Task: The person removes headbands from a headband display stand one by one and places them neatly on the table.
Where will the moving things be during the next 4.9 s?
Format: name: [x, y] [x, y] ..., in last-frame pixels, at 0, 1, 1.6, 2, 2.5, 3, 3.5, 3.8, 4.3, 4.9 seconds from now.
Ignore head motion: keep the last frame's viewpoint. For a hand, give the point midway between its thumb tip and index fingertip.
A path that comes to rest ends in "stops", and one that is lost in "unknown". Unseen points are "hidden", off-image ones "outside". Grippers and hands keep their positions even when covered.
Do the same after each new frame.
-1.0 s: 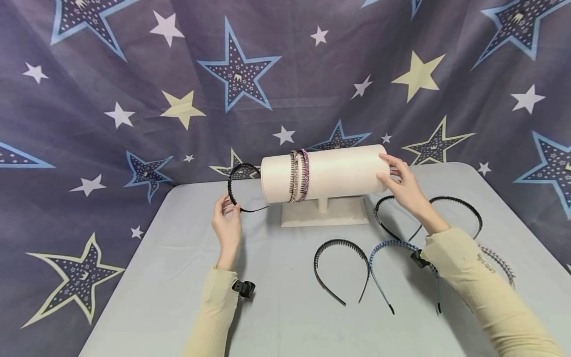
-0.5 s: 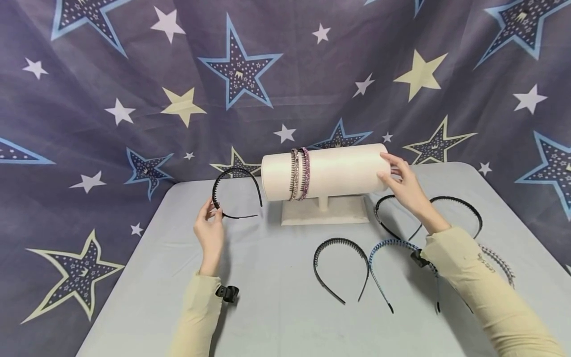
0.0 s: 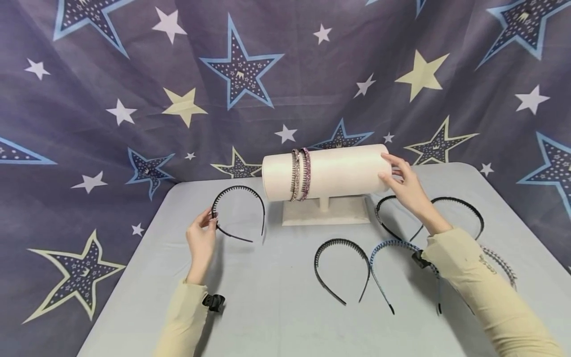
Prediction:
black toothed headband: [238, 211] [261, 242] [274, 252] [281, 257] [283, 260] stops
left hand: [207, 213] [232, 231] [247, 238] [254, 241] [257, 244] [256, 245] [263, 222] [273, 207] [283, 192] [291, 187]

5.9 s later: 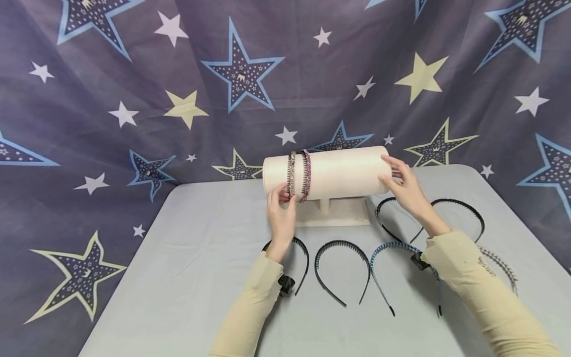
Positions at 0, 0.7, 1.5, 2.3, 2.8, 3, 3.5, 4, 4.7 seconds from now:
silver rhinestone headband: [291, 176] [278, 177] [267, 177] [263, 177] [259, 177] [257, 177] [250, 182] [234, 190] [223, 207]
left hand: [287, 190] [275, 192] [262, 194] [256, 193] [251, 192] [248, 192] [234, 195] [217, 202] [198, 214]

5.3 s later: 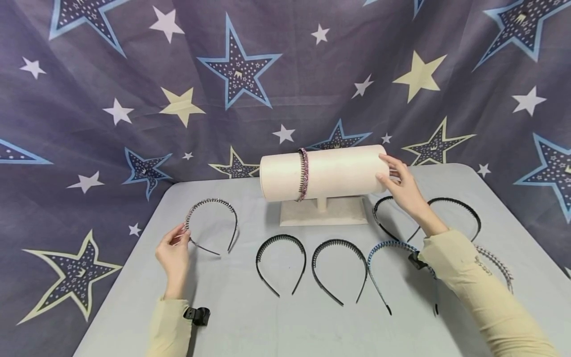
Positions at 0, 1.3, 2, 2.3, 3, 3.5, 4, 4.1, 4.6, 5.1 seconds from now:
silver rhinestone headband: [211, 224] [216, 262] [217, 269] [217, 272] stops
left hand: [180, 227] [186, 253] [187, 260] [187, 263] [189, 267] [191, 254] [216, 236] [221, 232] [256, 210] [285, 198]

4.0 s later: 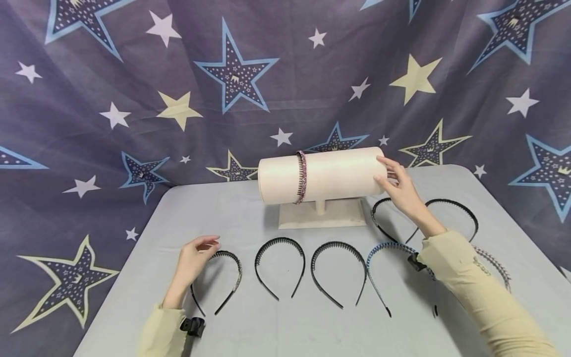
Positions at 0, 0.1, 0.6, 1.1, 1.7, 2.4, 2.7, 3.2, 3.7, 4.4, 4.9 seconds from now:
purple rhinestone headband: [302, 178] [302, 178] [302, 178] [302, 178] [302, 178] [302, 178] [302, 177] [303, 177] [292, 177] [275, 177] [263, 178]
left hand: [214, 240] [219, 236] [254, 213] [284, 201] [292, 195] [296, 192] [297, 191] [297, 192] [284, 193] [271, 193] [259, 194]

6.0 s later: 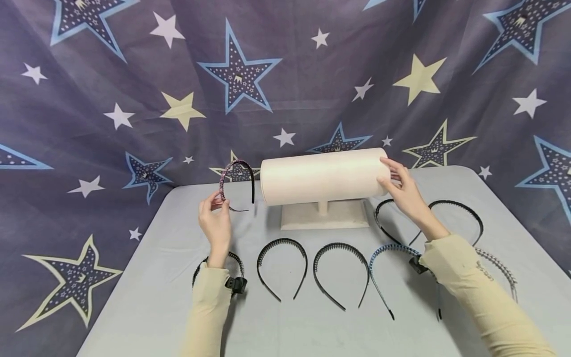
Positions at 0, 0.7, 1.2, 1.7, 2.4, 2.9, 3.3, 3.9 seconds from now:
purple rhinestone headband: [237, 184] [229, 193] [231, 204] [232, 212] [234, 216] [233, 219] stops
left hand: [218, 196] [201, 195] [203, 198] [206, 205] [209, 211] [207, 214] stops

